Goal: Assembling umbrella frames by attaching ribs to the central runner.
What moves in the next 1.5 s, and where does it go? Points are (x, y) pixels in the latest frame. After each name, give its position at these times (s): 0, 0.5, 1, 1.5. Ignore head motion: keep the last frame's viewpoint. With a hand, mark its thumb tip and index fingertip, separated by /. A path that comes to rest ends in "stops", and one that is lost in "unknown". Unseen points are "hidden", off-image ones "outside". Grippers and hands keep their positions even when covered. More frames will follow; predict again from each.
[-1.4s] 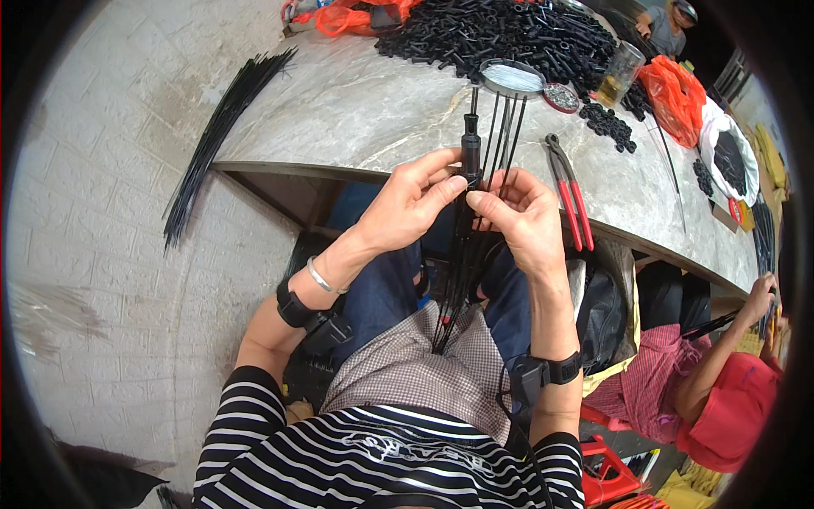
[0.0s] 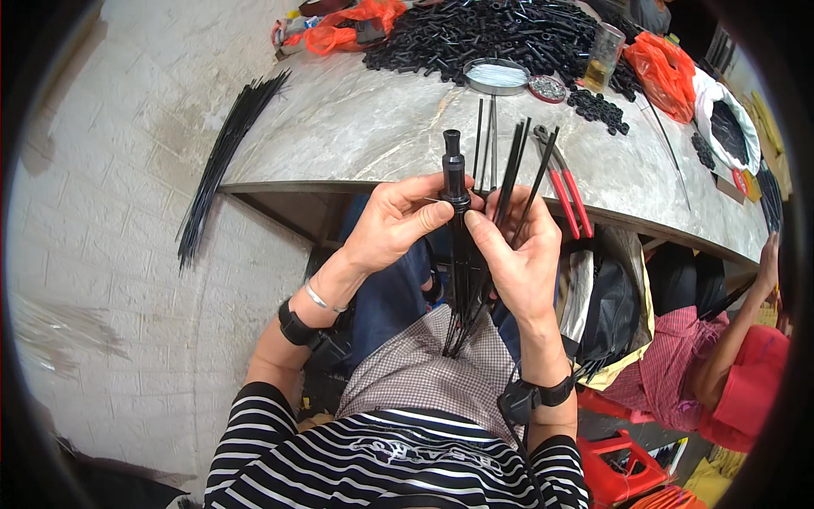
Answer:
black umbrella frame with runner and ribs: (463, 232) (465, 231) (464, 243) (473, 245)
left hand: (452, 212)/(468, 182) (454, 210)/(466, 176) (456, 225)/(466, 189) (464, 264)/(484, 217)
right hand: (476, 211)/(486, 203) (478, 218)/(479, 205) (466, 223)/(486, 191) (487, 252)/(450, 208)

